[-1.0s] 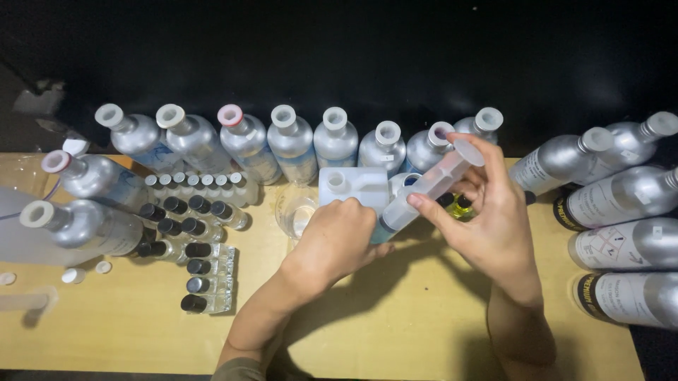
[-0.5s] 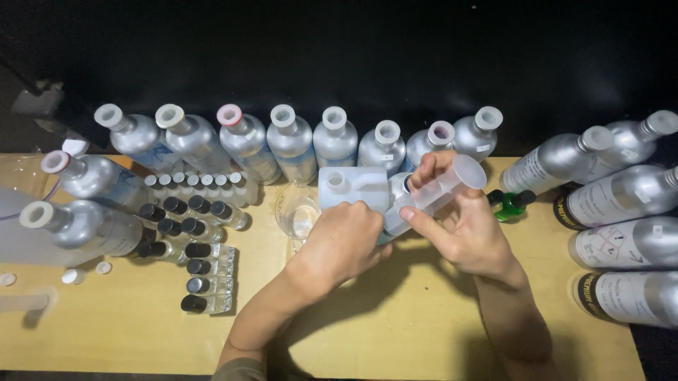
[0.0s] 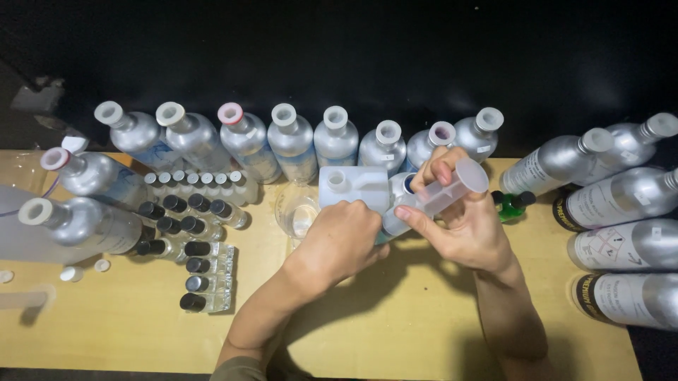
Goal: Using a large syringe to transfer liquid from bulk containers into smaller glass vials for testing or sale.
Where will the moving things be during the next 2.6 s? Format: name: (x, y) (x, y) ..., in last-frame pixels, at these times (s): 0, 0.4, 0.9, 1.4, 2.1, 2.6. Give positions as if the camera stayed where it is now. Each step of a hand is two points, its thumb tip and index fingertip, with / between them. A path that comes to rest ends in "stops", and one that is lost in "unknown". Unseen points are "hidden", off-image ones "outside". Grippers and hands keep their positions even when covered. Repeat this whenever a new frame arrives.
left hand: (386, 247)/(360, 238) (384, 248)/(358, 237) (379, 249)/(361, 231) (380, 249)/(361, 230) (368, 244)/(361, 232) (385, 248)/(363, 238)
right hand: (399, 213)/(438, 188) (409, 205)/(437, 186) (424, 188)/(438, 184) (440, 179)/(441, 178) (453, 178)/(447, 177) (462, 182)/(456, 170)

